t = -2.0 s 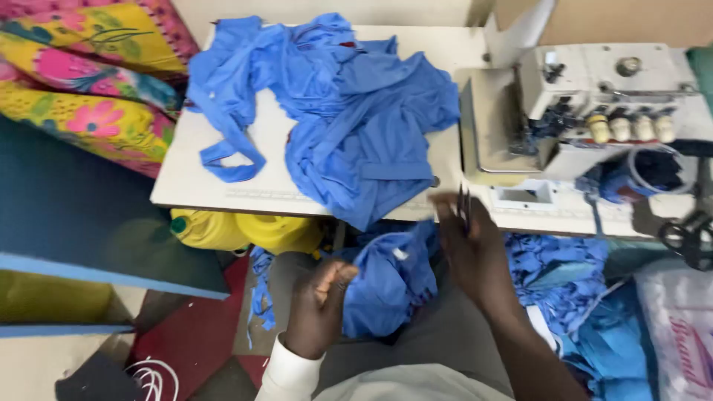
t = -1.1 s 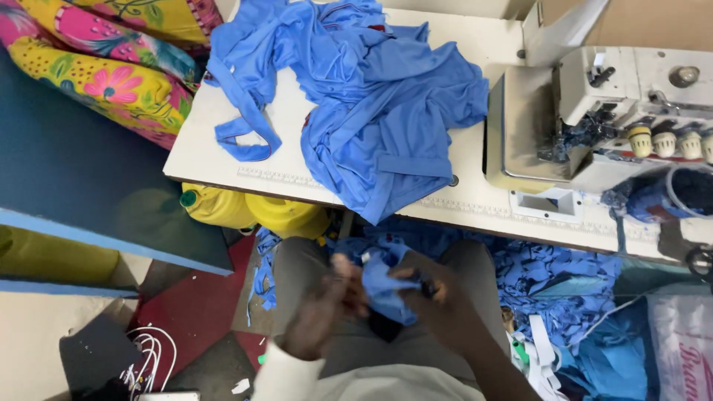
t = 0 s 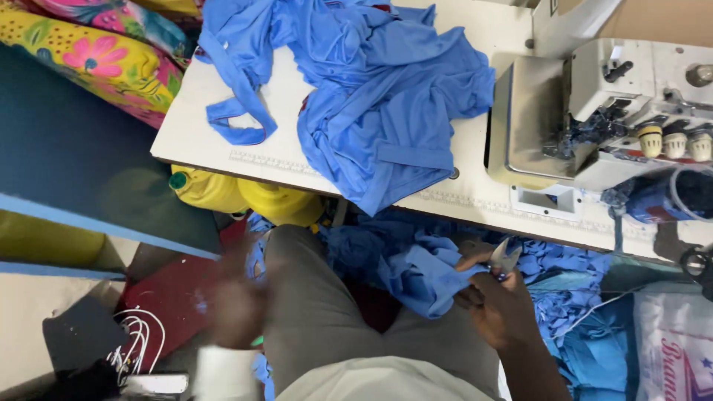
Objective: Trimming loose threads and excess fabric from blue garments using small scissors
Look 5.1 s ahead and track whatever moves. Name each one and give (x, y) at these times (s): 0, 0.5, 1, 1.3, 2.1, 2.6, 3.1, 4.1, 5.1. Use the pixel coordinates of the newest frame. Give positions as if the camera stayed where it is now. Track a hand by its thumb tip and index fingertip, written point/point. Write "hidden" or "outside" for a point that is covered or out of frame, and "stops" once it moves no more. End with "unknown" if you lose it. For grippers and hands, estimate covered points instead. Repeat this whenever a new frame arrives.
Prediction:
small thread snips: (502, 260) (537, 258) (418, 264) (403, 276) (463, 245) (458, 248) (504, 232) hidden (408, 302)
blue garment with red stripes: (423, 276) (438, 269) (377, 278) (356, 281) (411, 272) (399, 273) (438, 262) (446, 273) (385, 301)
left hand: (263, 295)/(261, 308) (390, 259)/(399, 254) (385, 260)/(368, 263) (342, 265)/(306, 273) (181, 264)/(188, 251) (349, 257)/(368, 243) (159, 280)/(152, 288) unknown
right hand: (467, 274)/(463, 271) (497, 262)/(486, 243) (390, 278)/(404, 284) (374, 288)/(392, 297) (430, 249)/(440, 248) (427, 255)/(433, 267) (477, 229)/(489, 246) (506, 237)/(507, 271) (386, 299)/(395, 286)

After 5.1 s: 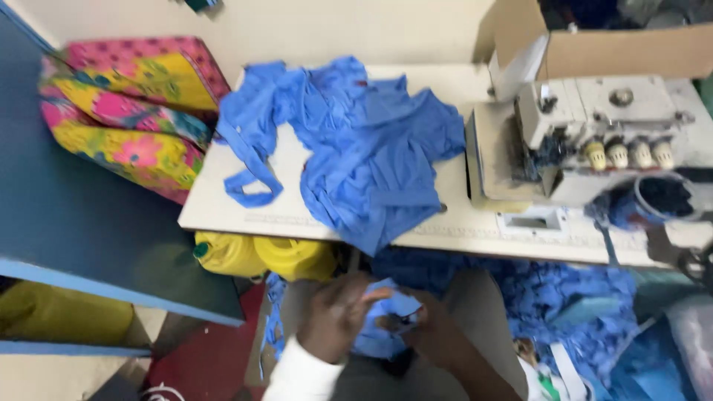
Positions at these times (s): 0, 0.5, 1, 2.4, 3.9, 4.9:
small thread snips: (408, 321) hidden hidden (409, 273) hidden (444, 315)
blue garment with red stripes: (382, 317) (440, 286) (401, 274) (382, 258) (367, 301) (397, 302)
left hand: (364, 290)/(388, 292) (41, 298)/(62, 325) (400, 301)/(382, 254) (367, 261)/(364, 265) (316, 260)/(309, 253) (227, 251)/(223, 237)
right hand: (387, 320)/(394, 308) (473, 261)/(483, 265) (413, 260)/(414, 266) (390, 267)/(386, 271) (370, 300)/(389, 310) (409, 315)/(403, 303)

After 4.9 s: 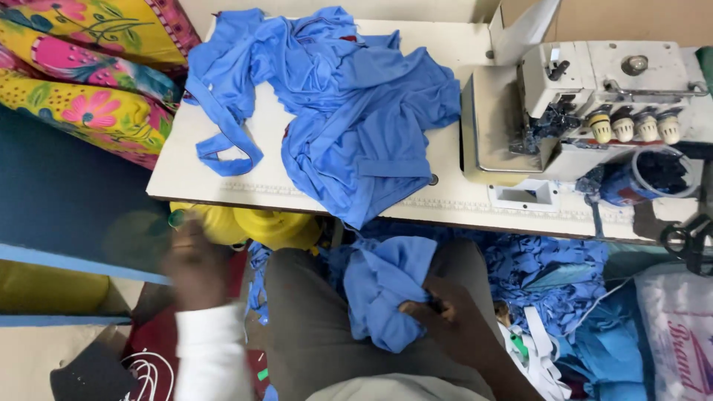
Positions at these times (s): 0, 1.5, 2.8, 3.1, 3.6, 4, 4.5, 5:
small thread snips: (436, 303) (480, 363) hidden hidden hidden hidden hidden hidden
blue garment with red stripes: (387, 290) (468, 286) (468, 286) (468, 286) (442, 281) (425, 319) (351, 309) (386, 270)
left hand: (202, 232)/(197, 217) (393, 305)/(398, 310) (394, 326)/(403, 340) (368, 345)/(389, 347) (382, 292)/(390, 256) (415, 328)/(429, 304) (337, 315)/(342, 272) (380, 212)/(384, 205)
right hand: (400, 303)/(393, 289) (493, 327)/(451, 342) (394, 311)/(406, 345) (396, 312)/(408, 346) (447, 318)/(466, 258) (424, 327)/(421, 300) (391, 308)/(385, 290) (436, 289)/(435, 282)

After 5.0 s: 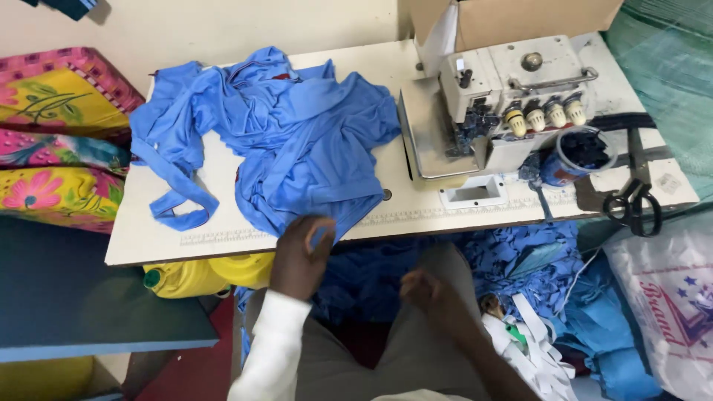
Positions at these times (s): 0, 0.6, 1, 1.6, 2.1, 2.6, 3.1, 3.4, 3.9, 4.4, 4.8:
small thread snips: hidden hidden hidden hidden (403, 244) (368, 264) (320, 291) (283, 312) (282, 316) (290, 320) (318, 330)
blue garment with red-trimmed band: (310, 187) (332, 171) (362, 269) (364, 332) (375, 319) (341, 321) (286, 300) (285, 301) (284, 308) (294, 309) (297, 310)
left hand: (332, 230)/(336, 223) (355, 166)/(376, 154) (342, 258)/(332, 245) (327, 340)/(342, 312) (334, 336)/(339, 311) (298, 310)/(311, 302) (254, 299)/(247, 275) (250, 306)/(240, 285) (250, 311)/(242, 291) (254, 313)/(254, 289) (267, 322)/(270, 289)
right hand: (407, 293)/(405, 287) (360, 202)/(382, 166) (382, 285)/(373, 254) (364, 276)/(368, 275) (381, 255)/(383, 258) (337, 263)/(353, 271) (303, 303)/(289, 303) (276, 325)/(264, 335) (272, 332)/(258, 337) (278, 333)/(268, 346) (312, 294)/(294, 346)

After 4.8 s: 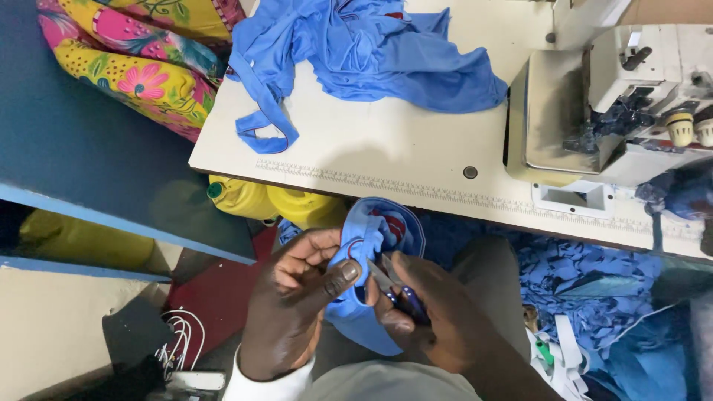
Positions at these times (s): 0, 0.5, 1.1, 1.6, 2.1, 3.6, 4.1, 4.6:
small thread snips: (399, 292) (398, 292) (387, 301) (382, 299) (394, 301) (392, 295) stops
blue garment with red-trimmed band: (373, 264) (377, 271) (364, 282) (361, 281) (378, 284) (375, 275) stops
left hand: (355, 268)/(359, 236) (358, 266)/(368, 249) (350, 274)/(355, 266) (346, 272)/(353, 268) (366, 277)/(372, 288) (356, 274)/(356, 263) (363, 279)/(366, 263) (356, 273)/(362, 258)
right hand: (402, 255)/(370, 299) (403, 262)/(377, 298) (395, 277)/(348, 300) (392, 278)/(349, 297) (385, 269)/(374, 312) (398, 272)/(358, 296) (393, 307)/(398, 284) (407, 267)/(409, 338)

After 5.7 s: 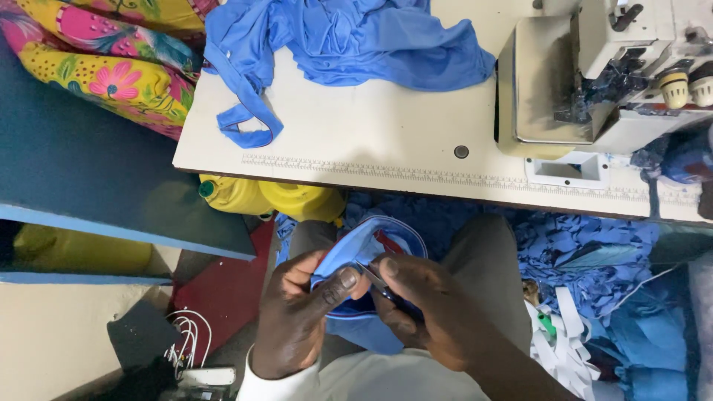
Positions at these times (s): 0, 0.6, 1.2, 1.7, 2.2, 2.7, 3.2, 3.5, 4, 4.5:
small thread snips: (385, 288) (390, 286) (390, 287) (388, 285) (399, 294) (390, 293) (388, 292) (385, 286) (401, 288) (397, 285)
left hand: (353, 270)/(357, 273) (349, 266)/(358, 258) (346, 266)/(360, 265) (348, 269)/(361, 264) (371, 277)/(379, 275) (359, 274)/(366, 266) (356, 274)/(364, 270) (365, 275)/(369, 283) (356, 270)/(359, 276) (358, 273)/(364, 267)
right hand: (384, 262)/(378, 292) (393, 260)/(397, 313) (397, 262)/(366, 293) (393, 260)/(403, 318) (389, 271)/(397, 316) (397, 264)/(401, 332) (394, 264)/(399, 331) (394, 267)/(381, 315) (404, 266)/(388, 312) (408, 263)/(378, 297)

